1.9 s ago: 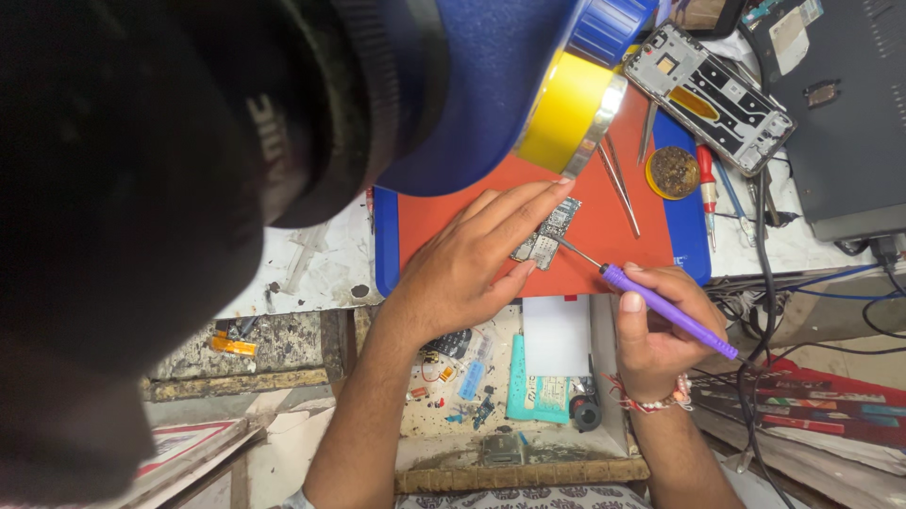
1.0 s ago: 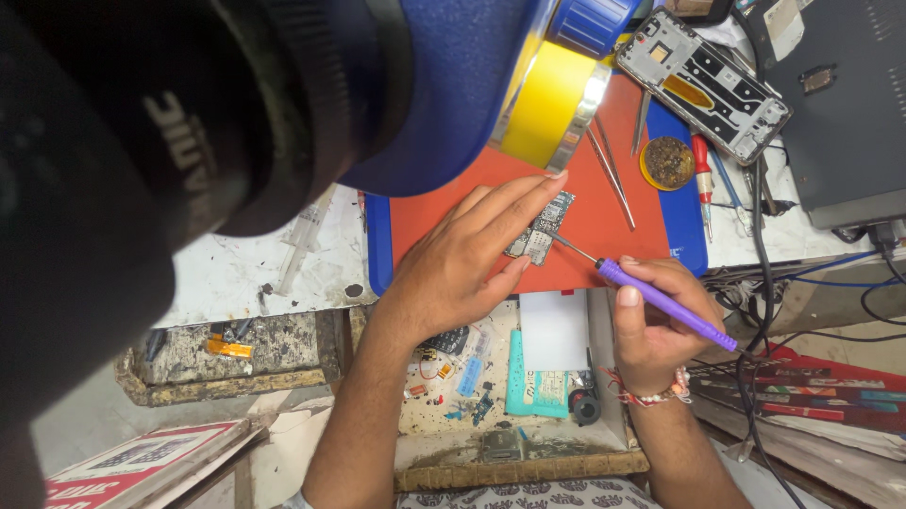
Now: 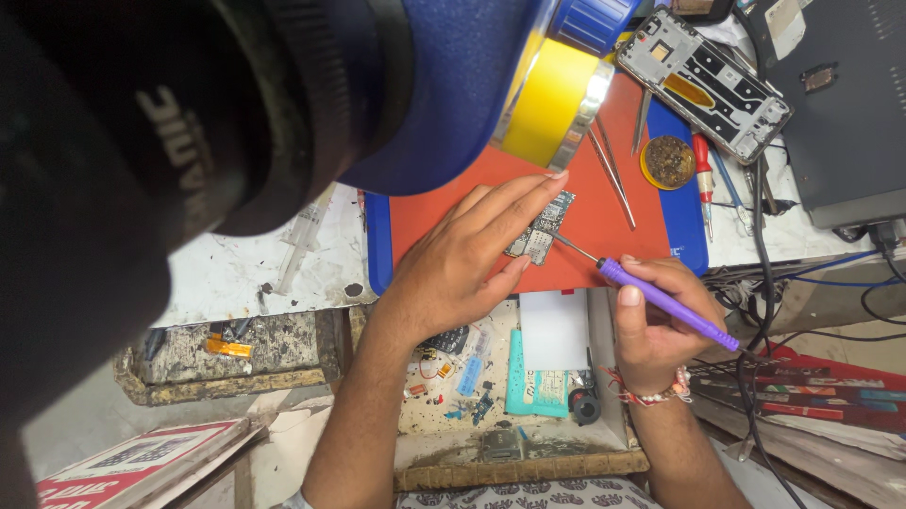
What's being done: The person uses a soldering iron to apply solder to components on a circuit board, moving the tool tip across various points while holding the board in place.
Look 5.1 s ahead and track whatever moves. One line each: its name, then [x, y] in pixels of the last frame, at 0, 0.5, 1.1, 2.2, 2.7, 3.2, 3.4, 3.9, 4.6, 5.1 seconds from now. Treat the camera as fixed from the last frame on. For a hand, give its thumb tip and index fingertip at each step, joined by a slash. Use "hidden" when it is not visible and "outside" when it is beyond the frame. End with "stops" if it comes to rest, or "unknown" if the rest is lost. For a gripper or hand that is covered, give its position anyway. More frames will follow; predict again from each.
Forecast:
purple-handled soldering tool: [646, 290] [645, 287] [648, 290] [630, 268] [630, 250] [629, 237] [629, 233] [626, 234] [622, 249] [661, 273]
small phone circuit board: [542, 229] [541, 227] [547, 231] [520, 239] [534, 238] [548, 231] [543, 232] [556, 227] [570, 230] [572, 215]
left hand: [525, 269]/[557, 172] [525, 268]/[557, 171] [529, 270]/[565, 173] [496, 269]/[535, 179] [510, 275]/[549, 192] [527, 266]/[566, 186] [524, 267]/[565, 176] [535, 268]/[579, 168] [548, 271]/[592, 169] [551, 254]/[591, 158]
right hand: [628, 282]/[634, 266] [627, 281]/[634, 265] [629, 283]/[636, 268] [617, 270]/[618, 250] unknown

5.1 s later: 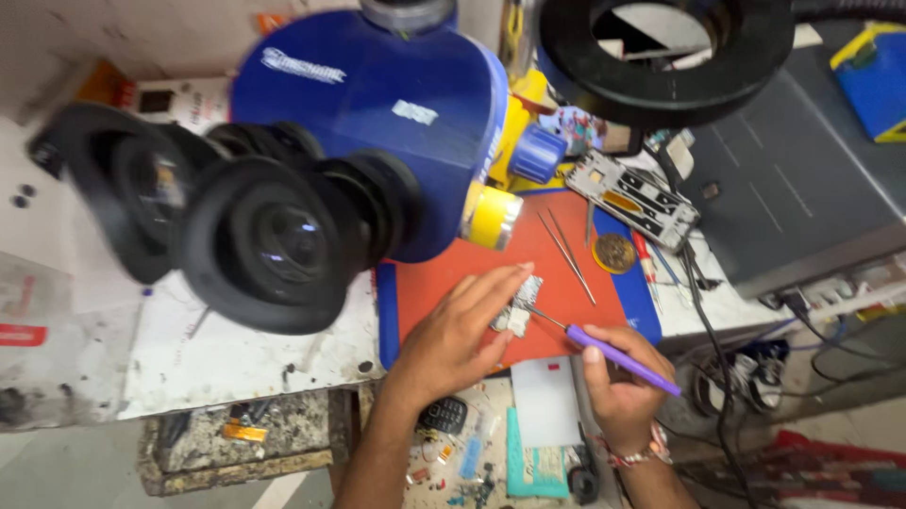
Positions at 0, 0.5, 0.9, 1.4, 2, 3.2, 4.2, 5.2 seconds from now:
purple-handled soldering tool: [603, 349] [593, 342] [584, 341] [581, 345] [581, 343] [581, 345] [595, 339] [597, 345]
right hand: [591, 344]/[591, 328] [582, 339]/[583, 326] [572, 340]/[572, 328] [571, 340]/[572, 326] [571, 339]/[571, 328] [569, 340]/[570, 332] [583, 337]/[585, 324] [582, 343]/[586, 328]

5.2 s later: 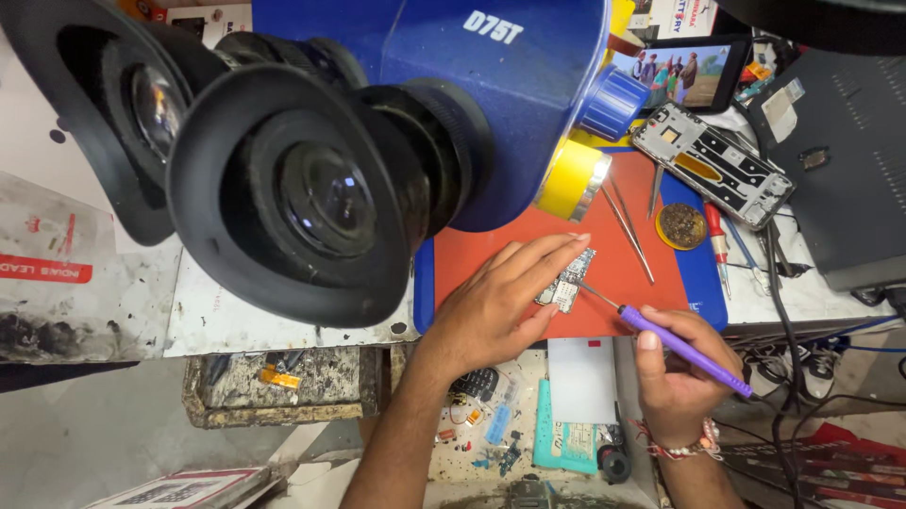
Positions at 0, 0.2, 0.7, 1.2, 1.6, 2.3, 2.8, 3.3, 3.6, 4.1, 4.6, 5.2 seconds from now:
purple-handled soldering tool: [661, 334] [659, 335] [659, 336] [660, 339] [663, 340] [642, 341] stops
small phone circuit board: [566, 280] [566, 279] [568, 279] [568, 281] [552, 276] stops
left hand: [550, 315]/[582, 238] [552, 314]/[583, 235] [555, 315]/[584, 236] [556, 314]/[585, 238] [567, 314]/[556, 228] stops
right hand: [645, 330]/[650, 314] [645, 329]/[650, 314] [643, 331]/[649, 315] [646, 333]/[650, 318] [649, 335]/[653, 317] [628, 333]/[628, 315] [627, 333]/[628, 314] [628, 334]/[632, 320] [627, 334]/[633, 318] [633, 335]/[637, 314] [630, 334]/[634, 317] [626, 334]/[628, 316]

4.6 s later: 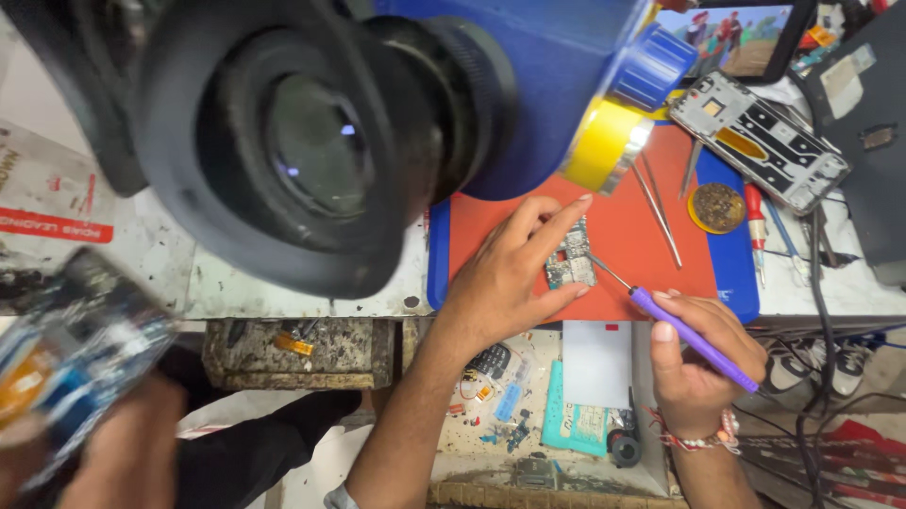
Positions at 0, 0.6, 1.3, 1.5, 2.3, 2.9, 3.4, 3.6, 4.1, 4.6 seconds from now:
small phone circuit board: [569, 256] [572, 258] [578, 256] [577, 256] [590, 260] [595, 261] [592, 263] stops
left hand: [584, 293]/[585, 196] [585, 294]/[582, 203] [589, 294]/[593, 193] [590, 293]/[593, 194] [577, 299]/[596, 198] [589, 302]/[589, 199] [593, 306]/[585, 209] [594, 310]/[582, 220] [594, 312]/[579, 234] [596, 310]/[576, 236]
right hand: [658, 316]/[663, 299] [653, 316]/[657, 297] [653, 315]/[655, 296] [655, 315]/[657, 296] [665, 318]/[668, 298] [669, 318]/[674, 296] [680, 315]/[682, 293] [679, 315]/[680, 294] [669, 319]/[675, 297] [671, 317]/[678, 297]

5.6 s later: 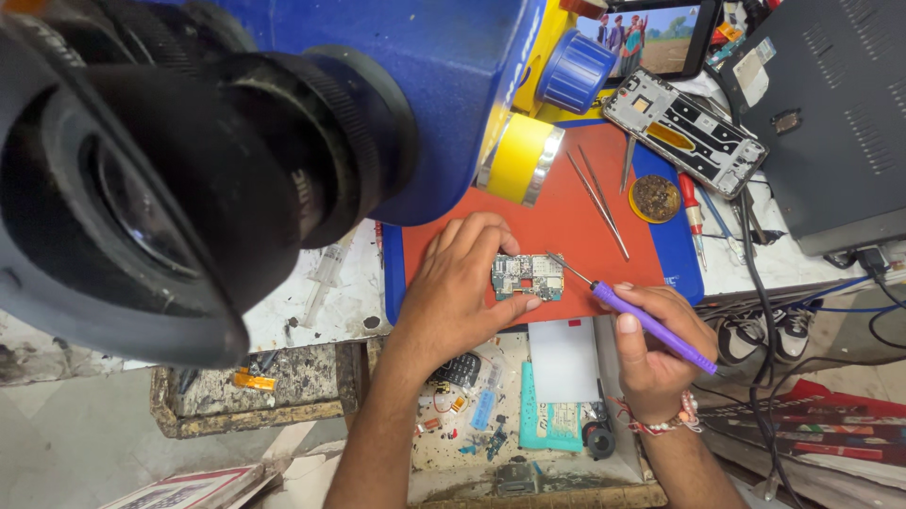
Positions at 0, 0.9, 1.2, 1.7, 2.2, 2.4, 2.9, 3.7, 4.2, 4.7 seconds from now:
purple-handled soldering tool: [634, 314] [610, 323] [611, 324] [612, 322] [629, 314] [626, 318] [609, 318] stops
left hand: [531, 304]/[509, 252] [532, 307]/[512, 258] [532, 308]/[512, 256] [534, 308]/[511, 255] [513, 300]/[529, 226] [514, 299]/[534, 232] [518, 297]/[527, 232] stops
right hand: [622, 311]/[623, 290] [599, 319]/[598, 302] [599, 320]/[598, 301] [602, 319]/[601, 300] [620, 313]/[620, 289] [617, 315]/[616, 293] [600, 311]/[597, 293] stops

